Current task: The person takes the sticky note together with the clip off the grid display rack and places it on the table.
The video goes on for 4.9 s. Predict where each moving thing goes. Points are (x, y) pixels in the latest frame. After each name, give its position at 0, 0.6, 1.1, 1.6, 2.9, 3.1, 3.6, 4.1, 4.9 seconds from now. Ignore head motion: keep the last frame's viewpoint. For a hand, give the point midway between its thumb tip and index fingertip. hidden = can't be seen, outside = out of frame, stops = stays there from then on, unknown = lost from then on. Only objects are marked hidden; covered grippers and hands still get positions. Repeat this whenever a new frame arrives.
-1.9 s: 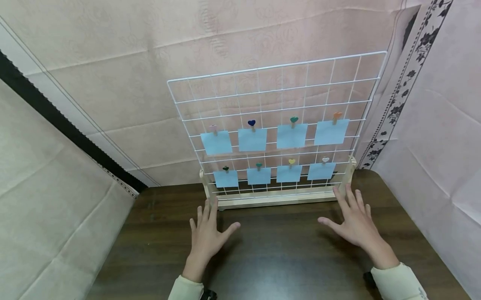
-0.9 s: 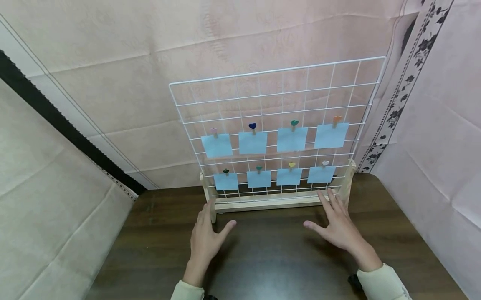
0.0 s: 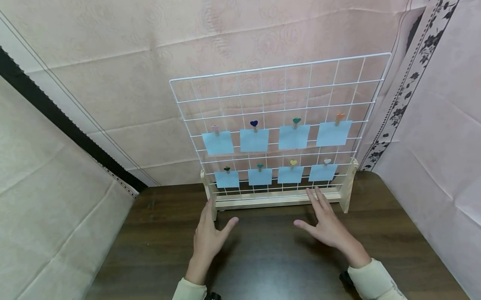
left hand: (222, 207) (222, 208) (223, 208) (224, 207) (223, 205) (221, 203) (221, 201) (219, 197) (219, 191)
right hand: (300, 205) (287, 203) (275, 205) (266, 209) (249, 211) unknown

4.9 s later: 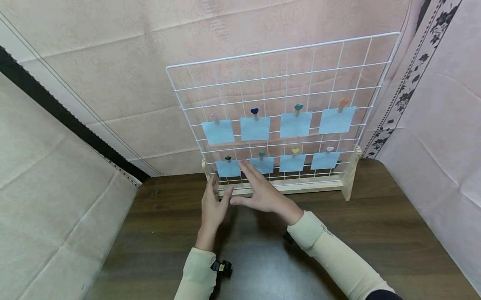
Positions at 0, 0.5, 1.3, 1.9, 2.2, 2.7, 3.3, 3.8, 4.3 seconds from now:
left hand: (220, 180) (220, 178) (219, 174) stops
right hand: (233, 180) (231, 175) (227, 167) (225, 162) (226, 160) (227, 157) stops

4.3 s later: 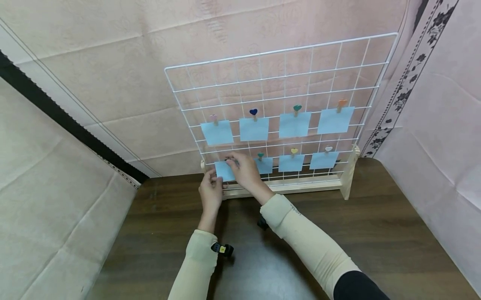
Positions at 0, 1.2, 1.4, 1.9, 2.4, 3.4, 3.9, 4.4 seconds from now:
light blue sticky note: (225, 172) (225, 175) (224, 175) (222, 179) (219, 182) (216, 188) (215, 194) (214, 200)
dark green heart clip: (228, 159) (236, 159) (239, 160) (247, 165) (255, 169) (268, 178) (277, 181) (285, 185)
left hand: (217, 173) (214, 177) (213, 177) (211, 181) (208, 183) (206, 190) (205, 196) (203, 204)
right hand: (222, 158) (232, 156) (235, 157) (243, 161) (252, 165) (265, 174) (274, 177) (282, 182)

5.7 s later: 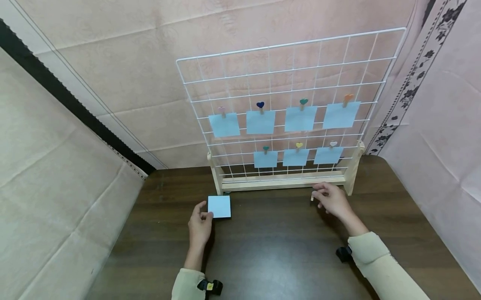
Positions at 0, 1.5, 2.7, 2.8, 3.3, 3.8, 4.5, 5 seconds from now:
dark green heart clip: (313, 195) (323, 207) stops
left hand: (207, 207) (208, 219) (211, 212) (212, 211) (221, 207) (230, 203) (240, 197) (243, 196)
right hand: (312, 189) (321, 205) (324, 197) (324, 196) (315, 191) (303, 186) (291, 180) (281, 175)

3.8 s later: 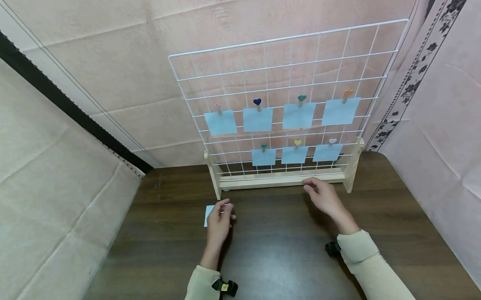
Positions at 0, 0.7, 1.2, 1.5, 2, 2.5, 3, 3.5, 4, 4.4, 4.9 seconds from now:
left hand: (228, 202) (238, 196) (241, 194) (241, 191) (244, 186) (244, 177) (246, 172) (248, 165) (250, 161) stops
right hand: (302, 184) (290, 178) (280, 174) (278, 171) (276, 164) (272, 159) (270, 152) (267, 147) (263, 144) stops

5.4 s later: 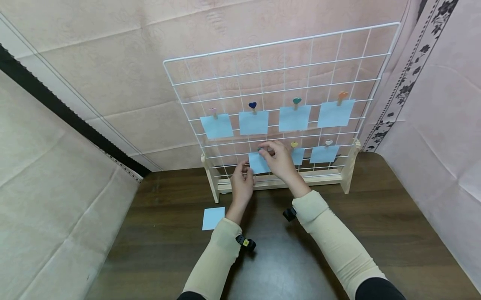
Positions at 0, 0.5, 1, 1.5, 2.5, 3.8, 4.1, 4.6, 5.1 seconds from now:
light blue sticky note: (259, 163) (259, 163) (259, 165) (258, 168) (255, 175) (251, 187) (250, 191) (248, 195) (245, 199)
teal heart clip: (260, 150) (262, 149) (267, 149) (269, 152) (277, 160) (289, 170) (295, 173) (299, 177) (306, 180)
left hand: (249, 163) (248, 164) (247, 167) (246, 170) (242, 178) (240, 189) (238, 193) (236, 196) (233, 201)
right hand: (257, 148) (258, 147) (263, 146) (266, 150) (274, 157) (286, 166) (291, 169) (296, 173) (304, 178)

